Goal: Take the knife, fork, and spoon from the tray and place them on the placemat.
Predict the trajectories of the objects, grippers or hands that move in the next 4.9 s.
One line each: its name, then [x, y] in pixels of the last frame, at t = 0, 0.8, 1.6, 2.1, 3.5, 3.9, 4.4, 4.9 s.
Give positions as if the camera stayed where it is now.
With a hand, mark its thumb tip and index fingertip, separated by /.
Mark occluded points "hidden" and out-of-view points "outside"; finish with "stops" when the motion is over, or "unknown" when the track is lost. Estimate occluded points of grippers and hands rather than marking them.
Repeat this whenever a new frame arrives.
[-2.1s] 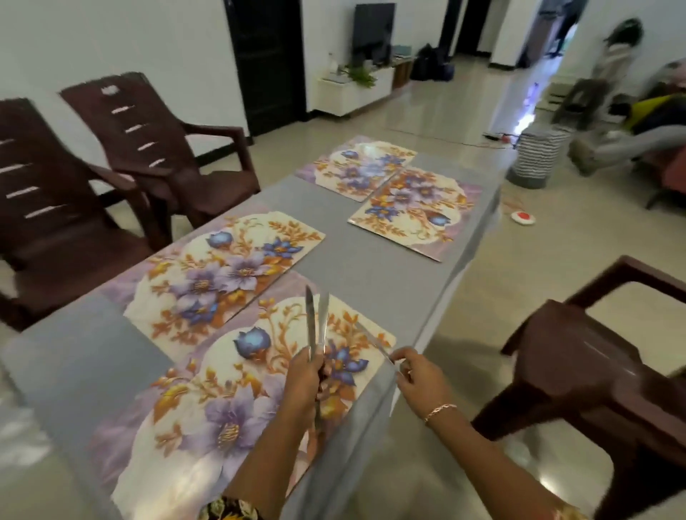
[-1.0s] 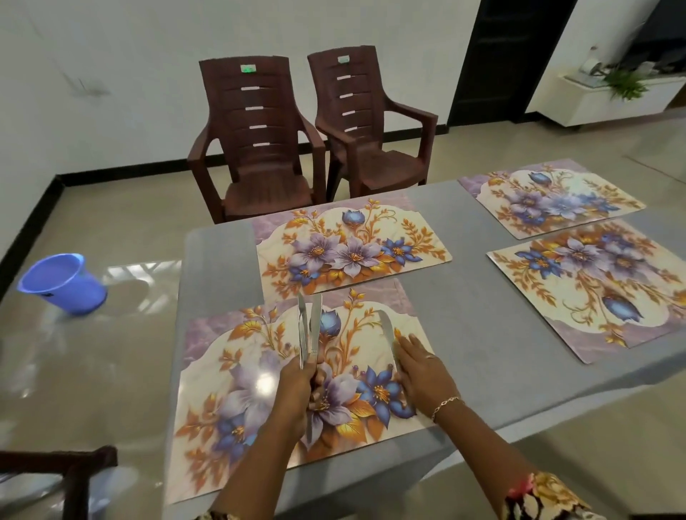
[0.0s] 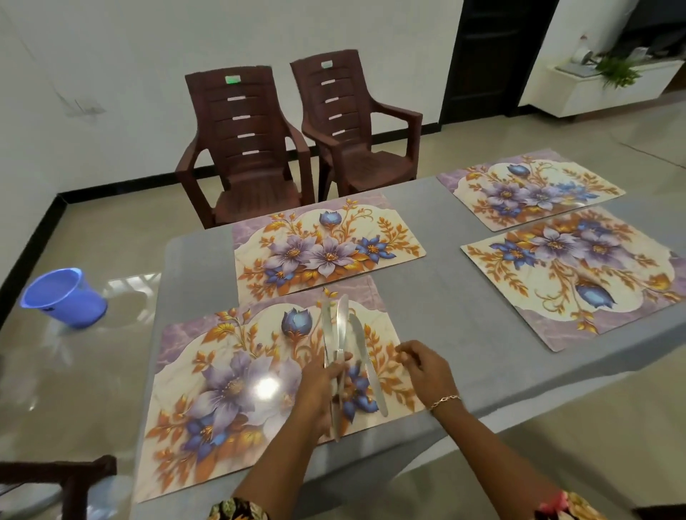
steel table knife: hidden [539, 297] [640, 251] [633, 248] [646, 250] stops
steel table knife: [334, 359] [515, 304] [559, 244] [593, 242] outside outside outside [657, 122]
left hand: [344, 362]/[357, 361] [536, 308]/[539, 307] [570, 248]/[579, 244] [602, 241]/[609, 237] outside outside outside [658, 122]/[666, 122]
right hand: [401, 352]/[394, 354] [562, 329]/[566, 323] [658, 281]/[656, 264] [664, 287]/[643, 275] outside outside outside outside/[685, 115]

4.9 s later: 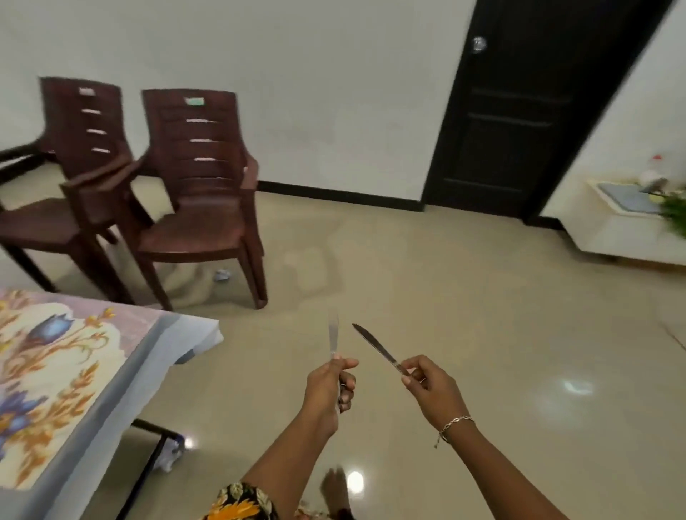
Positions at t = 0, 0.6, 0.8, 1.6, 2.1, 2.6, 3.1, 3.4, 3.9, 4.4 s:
steel table knife: [387, 355] [252, 221] [213, 215] [23, 267] outside outside outside outside outside outside
steel table knife: [336, 358] [210, 232] [169, 227] [3, 292] outside outside outside outside outside outside
left hand: [340, 358]/[358, 367] [207, 232]/[230, 234] [166, 227]/[189, 226] [1, 287]/[19, 273] outside outside outside outside outside outside
right hand: [406, 379]/[400, 373] [271, 231]/[267, 223] [233, 218]/[228, 215] [49, 247]/[37, 252] outside outside [37, 307]/outside [14, 320]/outside outside outside

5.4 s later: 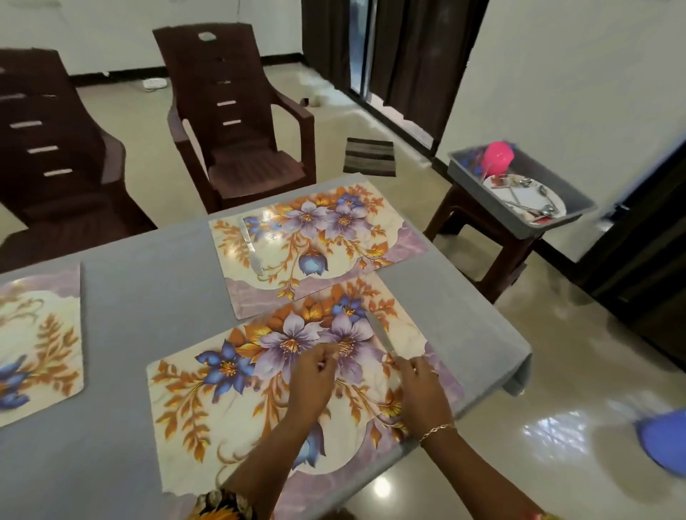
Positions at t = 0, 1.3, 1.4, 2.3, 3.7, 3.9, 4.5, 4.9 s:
left hand: [331, 350]/[336, 344] [483, 381]/[462, 357] [514, 366]/[494, 340] [605, 223]/[585, 210] [519, 188]/[514, 186] [515, 184]/[513, 182] [507, 191]/[505, 191] [517, 194]/[506, 192]
right hand: [389, 393]/[394, 354] [539, 409]/[505, 369] [576, 409]/[532, 364] [645, 267]/[626, 246] [559, 198]/[553, 201] [559, 201]/[552, 203] [549, 205]/[544, 207] [556, 205]/[549, 209]

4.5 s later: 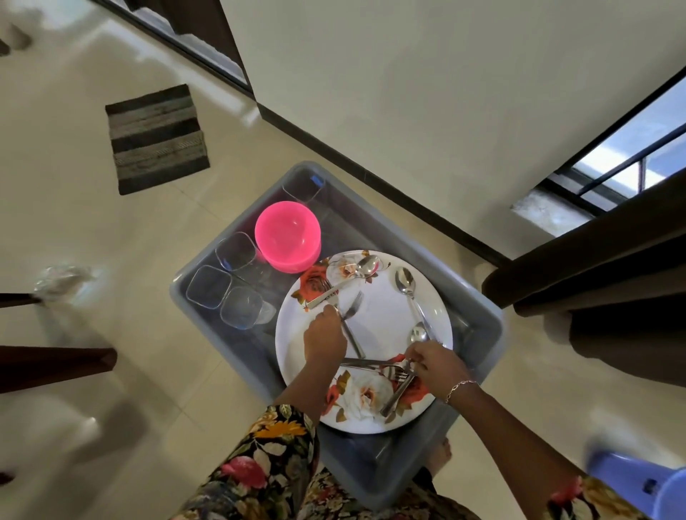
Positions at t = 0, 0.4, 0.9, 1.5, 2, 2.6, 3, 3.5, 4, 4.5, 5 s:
steel fork: hidden hidden hidden hidden [378, 397] outside outside outside outside outside hidden
steel fork: [341, 319] [343, 305] [358, 335] [357, 367] [331, 360] outside outside outside outside outside outside
left hand: [330, 324]/[330, 309] [351, 322]/[332, 311] [355, 333]/[345, 327] [354, 369]/[352, 354] [333, 369]/[335, 376] [261, 477]/[282, 469] outside outside outside outside outside
right hand: [413, 358]/[406, 355] [428, 357]/[417, 356] [432, 358]/[419, 355] [414, 386]/[396, 364] [399, 385]/[383, 372] [285, 519]/[301, 508] outside outside outside outside outside

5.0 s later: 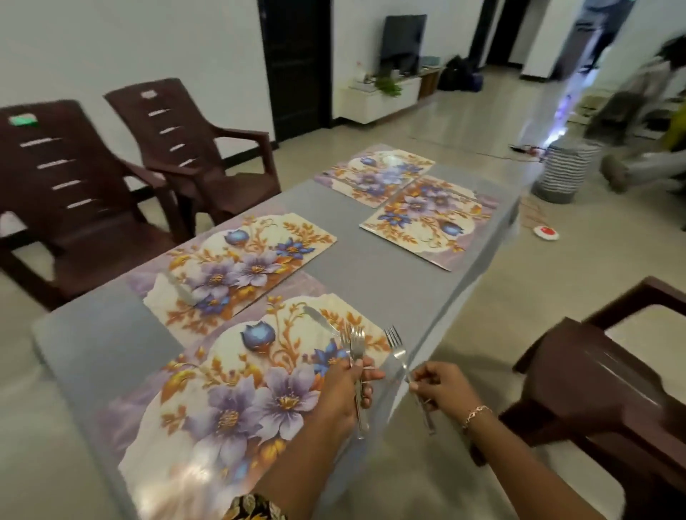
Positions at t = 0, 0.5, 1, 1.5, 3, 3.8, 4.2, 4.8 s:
steel fork: [409, 377] [310, 387] [171, 503] [125, 517] [206, 458] hidden hidden hidden
steel fork: hidden hidden hidden hidden [407, 313] [419, 242] [415, 248] [413, 250]
steel fork: [356, 380] [251, 427] outside outside [388, 321] [388, 248] [383, 253] [389, 254]
left hand: [358, 366]/[370, 367] [251, 411]/[265, 402] outside outside [393, 314]/[397, 308] [384, 243]/[388, 237] [380, 247]/[382, 242] [385, 247]/[386, 244]
right hand: [411, 388]/[413, 386] [311, 394]/[315, 387] [204, 490]/[194, 488] [172, 492]/[159, 492] [404, 323]/[414, 321] [421, 249]/[418, 243] [419, 251]/[421, 247] [413, 249]/[411, 245]

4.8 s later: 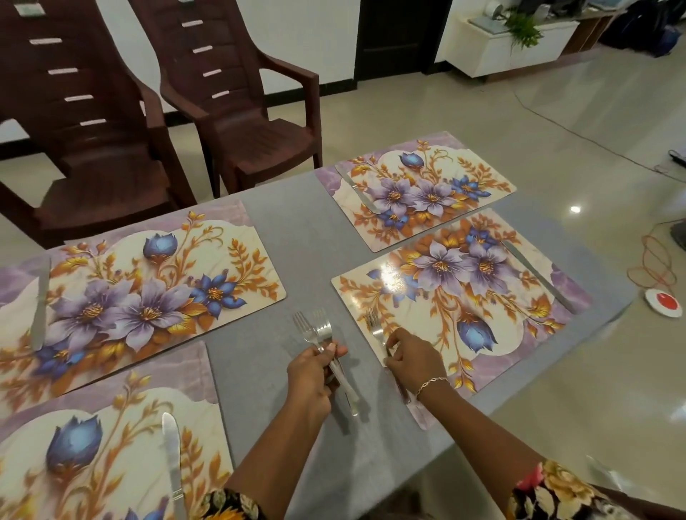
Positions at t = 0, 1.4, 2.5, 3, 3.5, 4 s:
steel fork: [388, 355] hidden hidden hidden hidden [460, 166]
steel fork: hidden [622, 259] [662, 151] [547, 99] [453, 77] [399, 84]
steel fork: [332, 363] [607, 263] [646, 162] [542, 105] [452, 81] [418, 91]
left hand: [333, 348]/[336, 343] [617, 262]/[623, 257] [645, 162]/[650, 156] [540, 105]/[544, 100] [450, 80]/[451, 76] [414, 92]/[414, 84]
right hand: [388, 355]/[389, 344] [630, 275]/[640, 270] [668, 163]/[674, 155] [554, 108]/[558, 101] [456, 83]/[459, 77] [399, 88]/[404, 81]

